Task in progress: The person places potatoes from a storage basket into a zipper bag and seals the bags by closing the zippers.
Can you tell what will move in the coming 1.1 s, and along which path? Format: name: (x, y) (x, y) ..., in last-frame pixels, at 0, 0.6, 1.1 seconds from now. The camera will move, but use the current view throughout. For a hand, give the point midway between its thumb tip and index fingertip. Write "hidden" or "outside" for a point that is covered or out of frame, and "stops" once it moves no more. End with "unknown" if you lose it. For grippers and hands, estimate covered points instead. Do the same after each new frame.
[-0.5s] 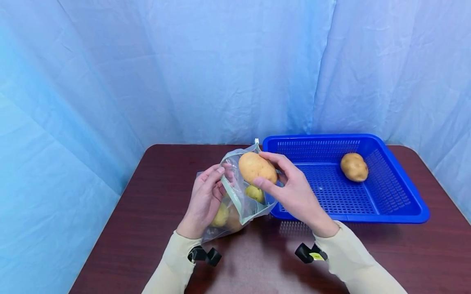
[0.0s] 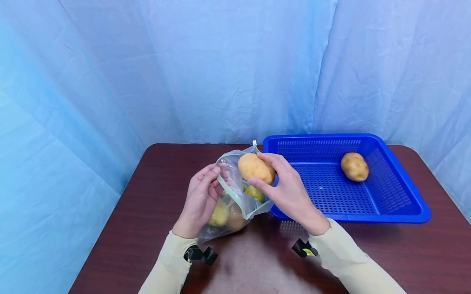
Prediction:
pale yellow potato: (256, 169) (255, 177) (255, 184)
right hand: (256, 168) (255, 174) (275, 170)

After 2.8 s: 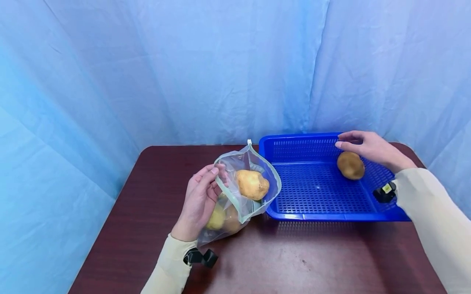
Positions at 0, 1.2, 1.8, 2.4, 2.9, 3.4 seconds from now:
golden brown potato: (351, 166) (346, 178) (345, 178) (345, 164) (342, 156) (332, 159)
right hand: (340, 141) (338, 162) (340, 172) (340, 159) (341, 150) (333, 152)

